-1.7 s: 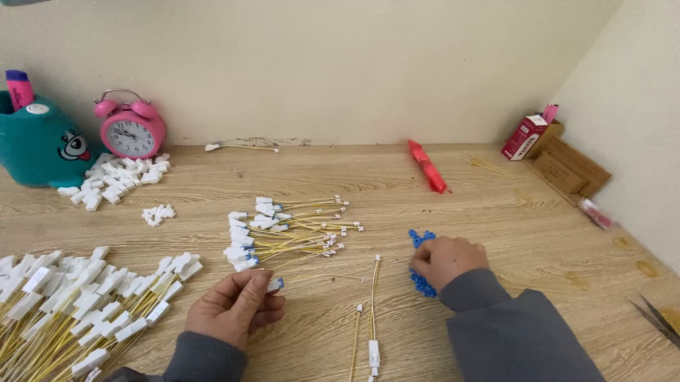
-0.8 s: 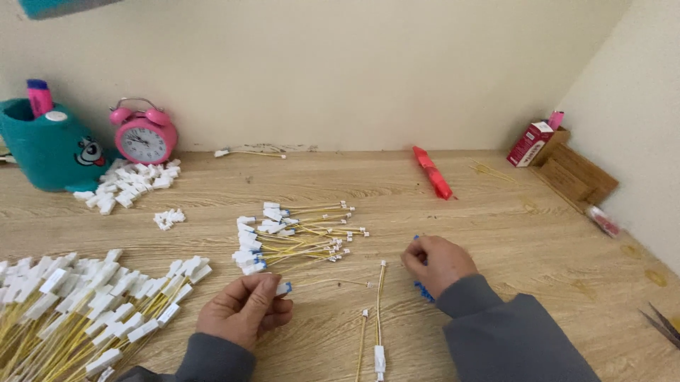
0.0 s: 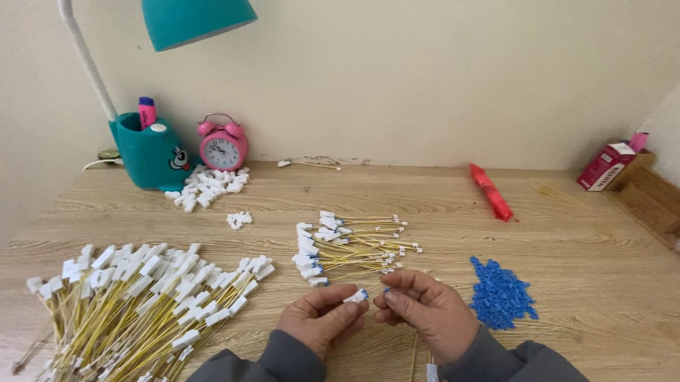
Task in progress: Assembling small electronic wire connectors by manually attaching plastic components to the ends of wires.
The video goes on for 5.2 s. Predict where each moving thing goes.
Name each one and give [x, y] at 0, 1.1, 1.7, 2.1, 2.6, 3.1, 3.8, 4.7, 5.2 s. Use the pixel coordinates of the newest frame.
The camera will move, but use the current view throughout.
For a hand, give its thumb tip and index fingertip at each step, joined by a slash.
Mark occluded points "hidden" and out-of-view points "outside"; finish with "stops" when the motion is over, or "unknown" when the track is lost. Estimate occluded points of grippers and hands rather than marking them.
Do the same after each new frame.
yellow wire with white connector: [367, 294] hidden [352, 301] [352, 301] [352, 301] [352, 301] [352, 301] hidden hidden
yellow wire with white connector: [414, 359] [414, 359] outside [382, 298] [386, 265] [394, 269] [394, 274] [394, 280] [399, 278]
small blue plastic clip: [387, 291] [401, 281] [401, 278] [394, 290] [374, 303] [376, 302] [366, 301] [360, 298] [357, 300]
left hand: [355, 307]/[353, 292] [348, 305]/[338, 271] outside [348, 327]/[342, 321] [352, 316]/[362, 306] [365, 324]/[373, 301] [353, 315]/[363, 299] [346, 306]/[358, 292] [351, 307]/[359, 294]
right hand: [389, 299]/[383, 281] [395, 287]/[397, 267] [405, 290]/[400, 268] [400, 299]/[393, 284] [377, 309]/[375, 300] [382, 308]/[379, 301] [378, 308]/[365, 298] [374, 312]/[362, 298] [370, 317]/[358, 301]

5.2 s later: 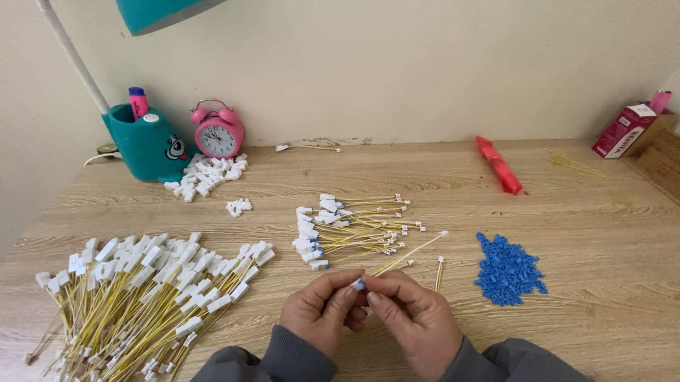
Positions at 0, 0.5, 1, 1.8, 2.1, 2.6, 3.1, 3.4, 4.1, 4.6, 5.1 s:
yellow wire with white connector: [402, 259] [375, 278] [371, 257] hidden hidden hidden hidden hidden hidden hidden hidden
yellow wire with white connector: [438, 281] [438, 281] [438, 281] [396, 301] [372, 297] [395, 274] [394, 276] [393, 276] [397, 276] [377, 275] [394, 243]
small blue plastic clip: [360, 283] [349, 275] hidden hidden hidden hidden hidden hidden hidden hidden hidden
small blue plastic clip: hidden hidden hidden hidden hidden hidden hidden hidden [458, 266] [395, 273] [368, 274]
left hand: [355, 290]/[362, 276] [339, 278]/[335, 275] [337, 282]/[335, 266] [364, 313]/[359, 280] [359, 307]/[361, 295] [339, 283]/[346, 281] [341, 284]/[346, 280] [342, 284]/[347, 280] [345, 285]/[350, 280] [348, 284]/[354, 278] [352, 287]/[357, 276]
right hand: [373, 300]/[360, 284] outside outside [392, 293]/[391, 295] [392, 284]/[386, 277] [481, 264]/[480, 260] [468, 270]/[472, 274] [477, 258]/[477, 253] [461, 273]/[453, 257] [405, 278]/[395, 267] [370, 279]/[367, 267]

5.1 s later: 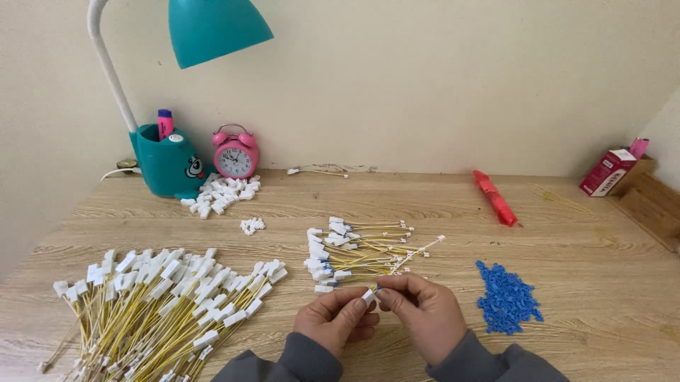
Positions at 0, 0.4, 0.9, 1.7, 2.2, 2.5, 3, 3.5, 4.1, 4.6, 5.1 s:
yellow wire with white connector: [404, 262] [399, 270] [399, 275] [399, 285] [379, 290] [373, 291] [373, 291] hidden hidden hidden hidden
yellow wire with white connector: hidden hidden hidden hidden outside outside [367, 334] [388, 295] [390, 301] [391, 303] [382, 288]
small blue plastic clip: [377, 291] [372, 293] [364, 292] [358, 295] [349, 291] [342, 288] hidden hidden hidden hidden hidden
left hand: [361, 304]/[366, 293] [357, 304]/[364, 294] [349, 298]/[357, 290] [346, 295]/[354, 292] [340, 288]/[339, 292] [337, 288]/[333, 277] [356, 301]/[367, 314] [336, 297]/[343, 291] [341, 298]/[348, 293] [343, 298]/[349, 295] [344, 300]/[349, 287]
right hand: [380, 295]/[377, 284] [376, 302]/[374, 288] [376, 306]/[363, 289] [373, 315]/[361, 296] outside/[369, 381] outside [373, 341]/[375, 338] [480, 290]/[475, 283] [482, 291]/[480, 286] [472, 299]/[474, 303] [427, 284]/[414, 278]

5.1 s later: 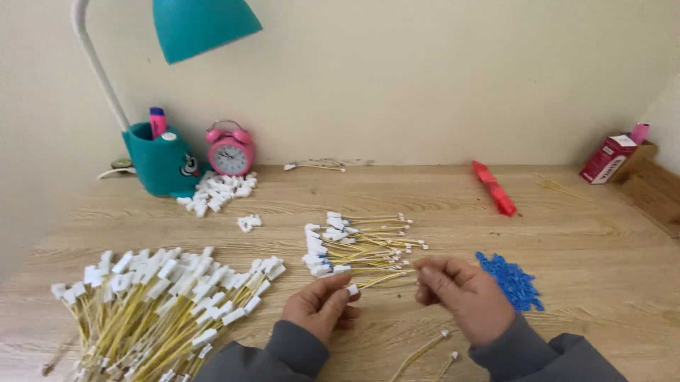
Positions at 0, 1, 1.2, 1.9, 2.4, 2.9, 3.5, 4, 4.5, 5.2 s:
yellow wire with white connector: [382, 279] [385, 274] [391, 267] [393, 273] [387, 273] hidden hidden hidden hidden hidden
yellow wire with white connector: [414, 357] [414, 357] [414, 357] [414, 357] [414, 357] [374, 288] [389, 285] hidden hidden hidden
yellow wire with white connector: outside outside outside outside outside outside outside [367, 280] [374, 286] hidden
yellow wire with white connector: [444, 371] [444, 371] [444, 371] [444, 371] [444, 371] [444, 371] [444, 371] [444, 371] [410, 368] [367, 283]
small blue plastic clip: hidden [373, 281] [370, 283] [360, 285] [354, 280] hidden hidden hidden hidden hidden
left hand: [344, 292]/[349, 279] [354, 300]/[358, 286] [355, 300]/[358, 285] [346, 293]/[351, 281] [344, 285]/[347, 275] [337, 284]/[335, 265] [339, 288]/[342, 275] [336, 282]/[344, 274] outside [345, 313]/[339, 317]
right hand: [427, 274]/[414, 268] [370, 290]/[372, 281] [370, 291]/[371, 279] [369, 295]/[360, 283] [371, 299]/[358, 282] [373, 311]/[366, 276] outside [387, 297]/[386, 279] [511, 326]/[506, 314] [488, 300]/[481, 299]

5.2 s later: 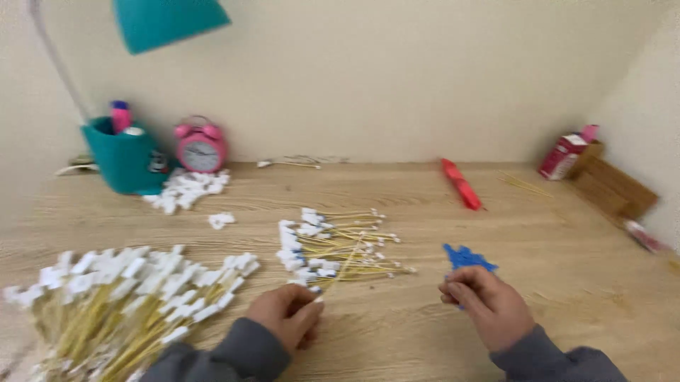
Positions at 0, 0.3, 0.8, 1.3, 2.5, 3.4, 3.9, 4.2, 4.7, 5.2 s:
yellow wire with white connector: [340, 272] [369, 266] [362, 253] [367, 265] [361, 265] [354, 277] [354, 277] [354, 277] hidden hidden
yellow wire with white connector: hidden hidden hidden hidden hidden hidden hidden [205, 297] outside hidden
small blue plastic clip: hidden [375, 294] [353, 289] [350, 295] [323, 268] hidden hidden hidden hidden hidden
left hand: [320, 303]/[314, 308] [324, 295]/[332, 293] [341, 306]/[344, 298] [339, 303]/[345, 292] [316, 268]/[312, 262] [162, 355]/[156, 334] [211, 310]/[210, 302] [214, 282]/[206, 268] outside/[4, 372] unknown
right hand: [455, 285]/[449, 285] [380, 299]/[376, 288] [353, 298]/[354, 280] [348, 304]/[349, 293] [445, 269]/[442, 254] [444, 260]/[446, 262] [434, 270]/[429, 257] [427, 278]/[421, 268] outside/[122, 378] unknown

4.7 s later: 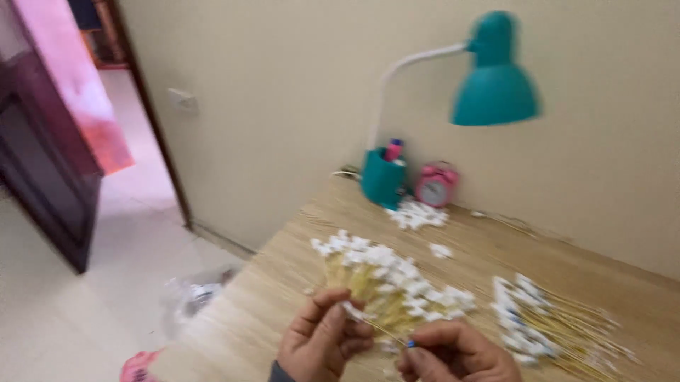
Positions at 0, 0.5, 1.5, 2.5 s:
yellow wire with white connector: [382, 330] [114, 191] outside outside
small blue plastic clip: [410, 344] [80, 219] outside outside
left hand: [340, 311]/[345, 295] [35, 241]/[47, 236] outside outside
right hand: [409, 353]/[415, 340] [76, 224]/[84, 216] outside outside

